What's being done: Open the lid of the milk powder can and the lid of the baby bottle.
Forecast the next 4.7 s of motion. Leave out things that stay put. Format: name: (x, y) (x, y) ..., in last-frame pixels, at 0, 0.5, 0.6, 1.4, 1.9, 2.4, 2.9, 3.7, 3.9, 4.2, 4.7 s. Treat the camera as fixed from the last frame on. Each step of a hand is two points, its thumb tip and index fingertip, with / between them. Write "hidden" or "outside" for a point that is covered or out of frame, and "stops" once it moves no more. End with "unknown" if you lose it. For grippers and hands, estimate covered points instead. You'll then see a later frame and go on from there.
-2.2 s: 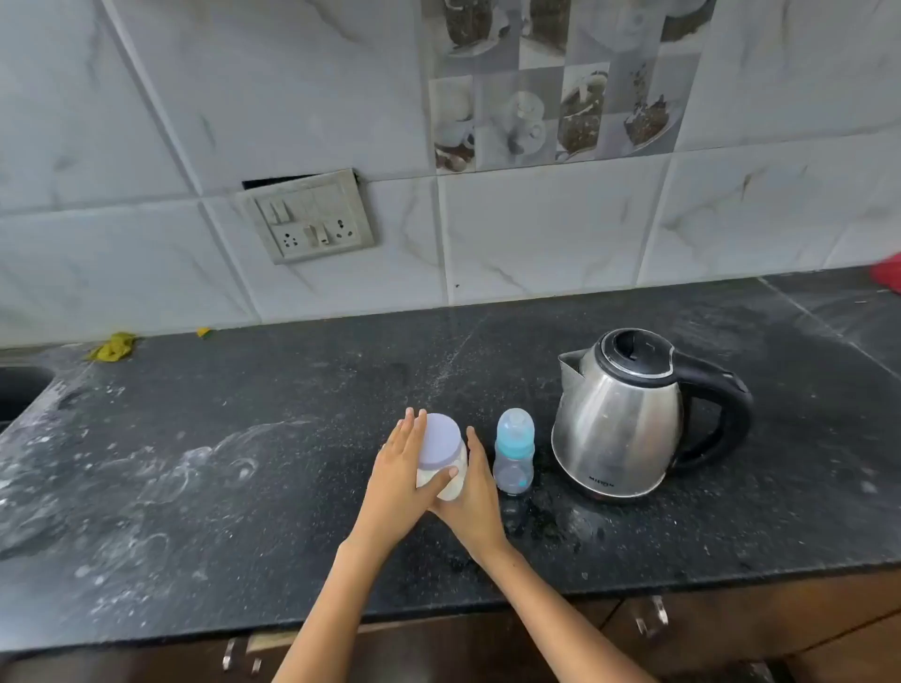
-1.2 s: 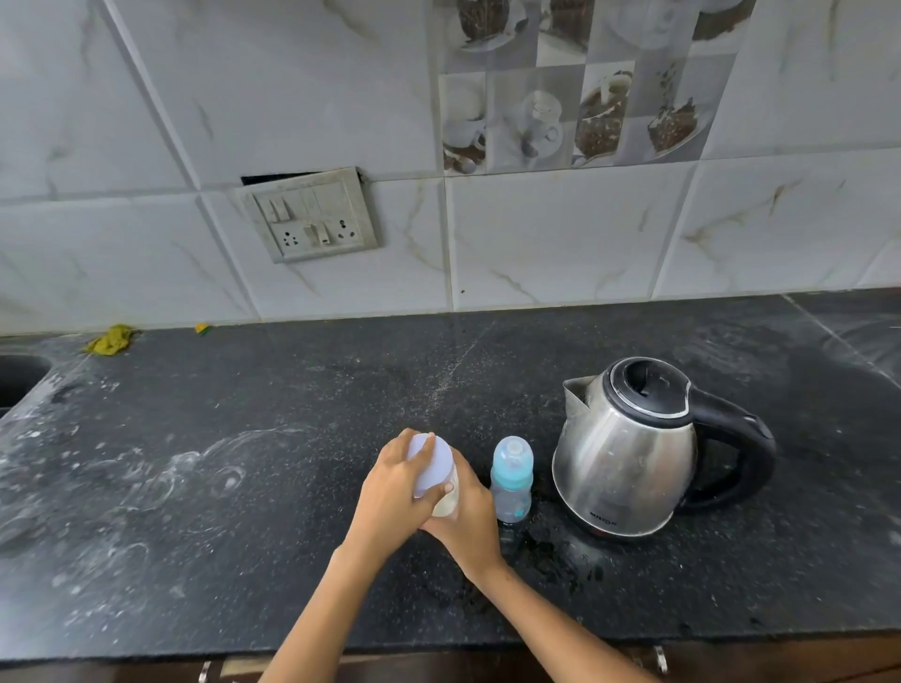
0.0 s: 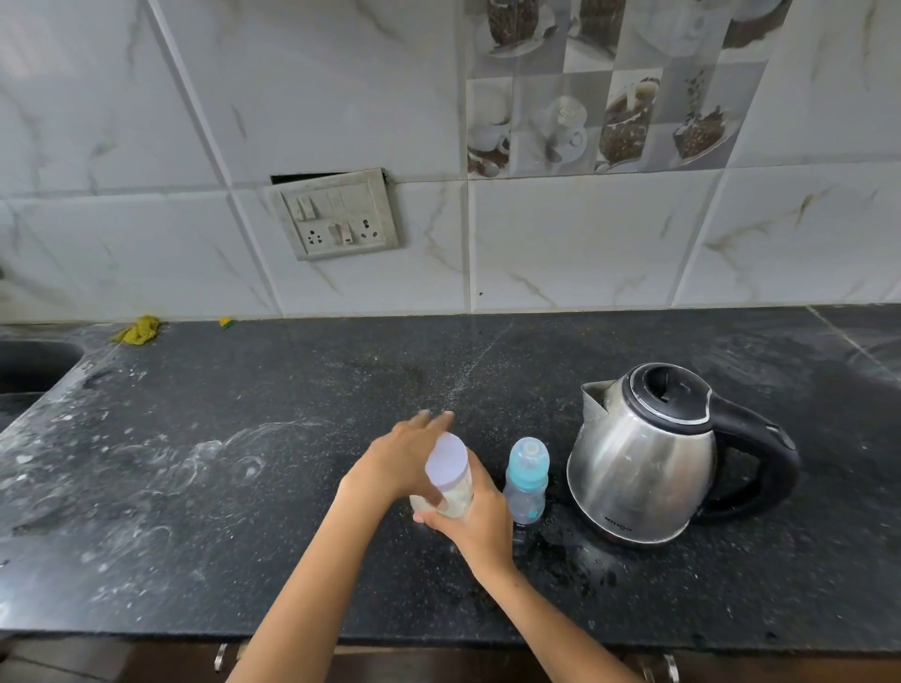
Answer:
round lavender jar lid: (441, 459) (442, 426) (423, 435) (408, 568) (457, 566) stops
translucent baby bottle: (525, 500) (525, 500) (525, 500) (525, 500) (530, 498) (559, 511) (578, 496) (586, 484) stops
blue bottle cap with clear dome: (528, 460) (528, 460) (528, 460) (528, 460) (527, 462) (536, 441) (534, 433) (511, 477) (501, 516) (536, 564) (542, 568)
left hand: (443, 499)/(444, 425) (468, 432)/(437, 395) (456, 440)/(422, 402) (442, 584)/(406, 539) (537, 509)/(522, 459) (550, 476)/(547, 407) (543, 460)/(524, 411) (523, 506)/(511, 461) (514, 546)/(508, 494) (543, 590)/(549, 542) (502, 517)/(479, 476)
right hand: (411, 515)/(457, 454) (411, 516)/(465, 448) (411, 518)/(474, 447) (539, 542)/(549, 515) (513, 507)/(528, 469) (535, 514)/(522, 470) (520, 502)/(525, 466) (503, 511)/(536, 468) (539, 533)/(555, 486) (566, 515)/(565, 500) (541, 457)/(535, 448)

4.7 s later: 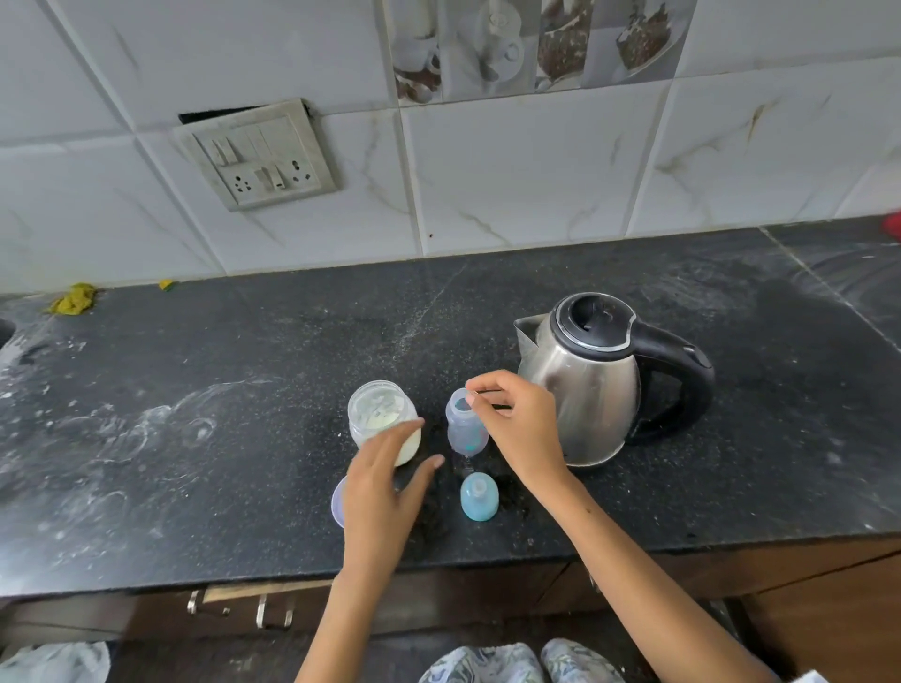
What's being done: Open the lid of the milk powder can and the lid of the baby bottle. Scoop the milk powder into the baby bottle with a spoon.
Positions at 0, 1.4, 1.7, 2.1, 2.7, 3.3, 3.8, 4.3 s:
clear milk powder jar: (383, 421) (409, 427) (411, 431) (403, 428) (404, 430) (399, 434) (392, 427) (392, 425)
left hand: (435, 455)/(412, 419) (444, 448)/(407, 388) (447, 454)/(412, 391) (437, 455)/(399, 390) (433, 464)/(403, 393) (428, 466)/(390, 395) (420, 466)/(380, 392) (425, 460)/(383, 395)
right hand: (473, 395)/(468, 387) (429, 432)/(424, 421) (428, 419)/(426, 426) (429, 426)/(417, 413) (437, 416)/(434, 418) (420, 431)/(413, 422) (445, 416)/(440, 405) (450, 408)/(448, 404)

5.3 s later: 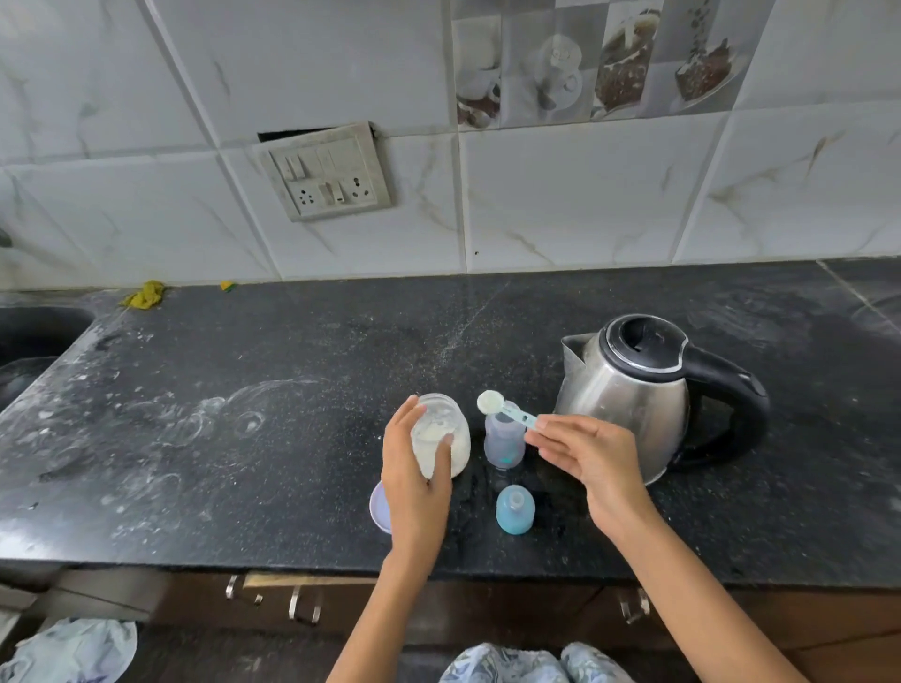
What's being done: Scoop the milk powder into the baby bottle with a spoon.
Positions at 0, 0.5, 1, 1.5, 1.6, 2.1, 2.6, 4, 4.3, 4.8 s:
translucent baby bottle: (504, 439) (511, 429) (519, 417) (534, 424) (533, 423) (526, 424) (523, 427) (508, 463) (508, 463) (526, 448)
small mint measuring scoop: (505, 408) (566, 415) (553, 423) (546, 422) (545, 419) (544, 419) (535, 416) (445, 421) (436, 432) (436, 432)
left hand: (446, 439)/(422, 405) (532, 447)/(482, 399) (520, 434)/(509, 385) (534, 439)/(521, 386) (540, 445)/(521, 390) (538, 444)/(516, 393) (536, 445)/(513, 399) (428, 476)/(426, 460) (444, 477)/(442, 460) (538, 464)/(506, 418)
right hand: (538, 425)/(536, 421) (598, 438)/(596, 433) (589, 440)/(588, 433) (578, 425)/(572, 430) (579, 435)/(567, 427) (578, 409)/(571, 409) (580, 443)/(563, 426) (459, 409)/(467, 409) (481, 412)/(474, 412) (682, 462)/(680, 455)

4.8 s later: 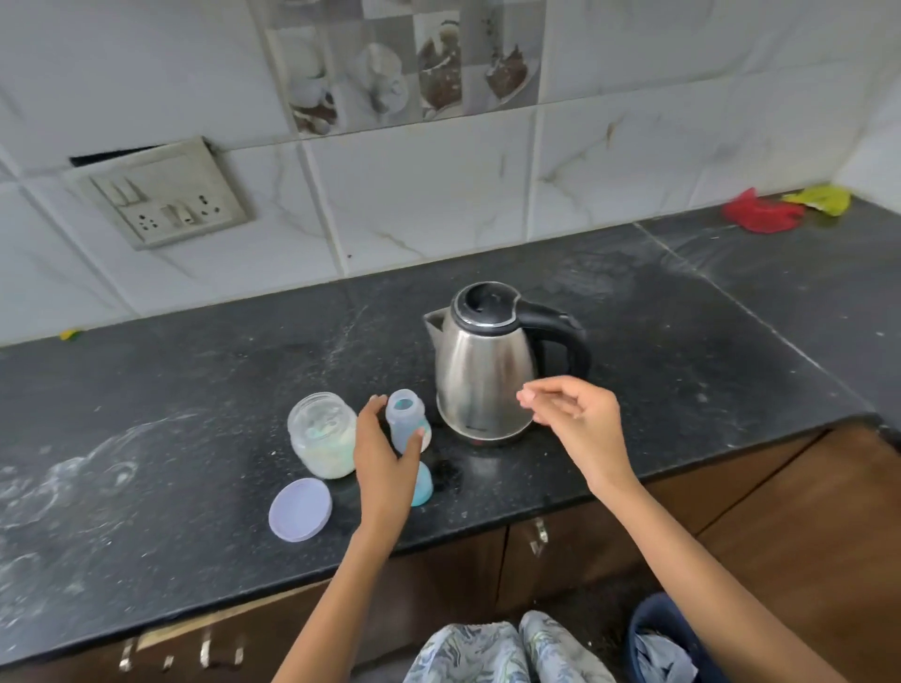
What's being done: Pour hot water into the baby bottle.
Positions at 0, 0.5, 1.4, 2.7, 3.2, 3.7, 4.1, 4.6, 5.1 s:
translucent baby bottle: (408, 421) (409, 420) (414, 394) (400, 391) (398, 391) (395, 391) stops
steel kettle with black handle: (489, 362) (491, 365) (511, 369) (499, 364) (496, 364) stops
left hand: (420, 432)/(385, 398) (429, 422)/(399, 401) (433, 402)/(408, 373) (420, 401)/(393, 371) (417, 401)/(390, 370) (413, 403)/(384, 373) stops
right hand: (526, 395)/(524, 390) (532, 343)/(539, 313) (532, 334)/(525, 293) (501, 326)/(493, 286) (495, 324)/(487, 288) (491, 322)/(483, 286) (486, 325)/(477, 288) (481, 327)/(472, 294) (478, 325)/(471, 292)

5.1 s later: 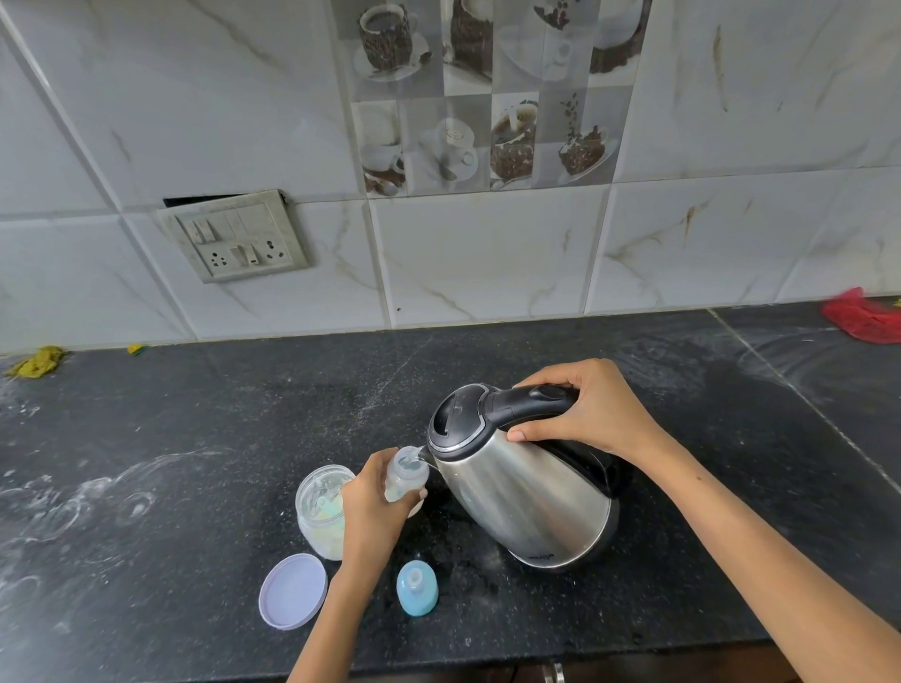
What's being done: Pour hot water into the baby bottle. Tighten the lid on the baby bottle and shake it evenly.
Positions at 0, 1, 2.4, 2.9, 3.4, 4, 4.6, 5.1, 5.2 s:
translucent baby bottle: (405, 477) (408, 477) (426, 472) (396, 499) (341, 554) (396, 585) (409, 580) (400, 548) (399, 551)
blue bottle cap with clear dome: (417, 587) (417, 587) (417, 587) (417, 587) (417, 589) (481, 546) (472, 528) (433, 451) (426, 455)
steel kettle with black handle: (520, 476) (520, 474) (545, 468) stops
left hand: (425, 493)/(402, 455) (426, 493)/(403, 455) (440, 482)/(417, 445) (412, 509)/(386, 468) (358, 565)/(328, 523) (419, 598)/(380, 559) (424, 602)/(414, 544) (420, 551)/(423, 492) (420, 551)/(423, 493)
right hand: (510, 438)/(508, 395) (511, 435)/(507, 394) (588, 442)/(601, 402) (594, 450)/(625, 418) (404, 602)/(416, 557) (451, 563)/(483, 533) (447, 547)/(473, 500) (416, 495)/(411, 418) (413, 499)/(401, 420)

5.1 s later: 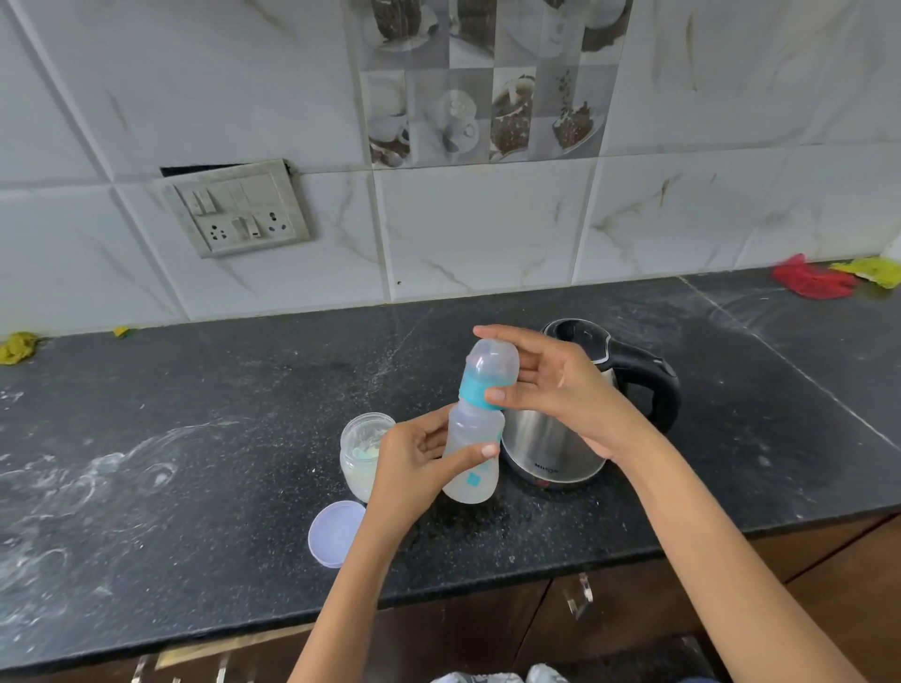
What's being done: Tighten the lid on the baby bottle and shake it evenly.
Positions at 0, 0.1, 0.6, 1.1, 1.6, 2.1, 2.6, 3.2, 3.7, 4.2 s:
translucent baby bottle: (472, 453) (475, 453) (463, 436) (463, 440) (459, 441) (455, 440) (463, 439) (464, 442) (464, 440) (470, 430)
blue bottle cap with clear dome: (489, 373) (484, 376) (466, 360) (471, 366) (472, 358) (469, 374) (473, 376) (471, 378) (470, 378) (452, 364)
left hand: (494, 450)/(484, 408) (497, 447)/(488, 405) (486, 423)/(477, 385) (491, 428)/(476, 385) (481, 441)/(473, 396) (489, 433)/(476, 389) (494, 429)/(478, 381) (492, 432)/(478, 388) (490, 429)/(478, 392) (480, 406)/(475, 393)
right hand: (488, 401)/(475, 338) (488, 402)/(467, 339) (477, 396)/(464, 336) (463, 399)/(462, 357) (481, 381)/(465, 317) (446, 402)/(460, 342) (454, 416)/(463, 357) (478, 408)/(472, 350) (458, 414)/(458, 358) (452, 445)/(467, 380)

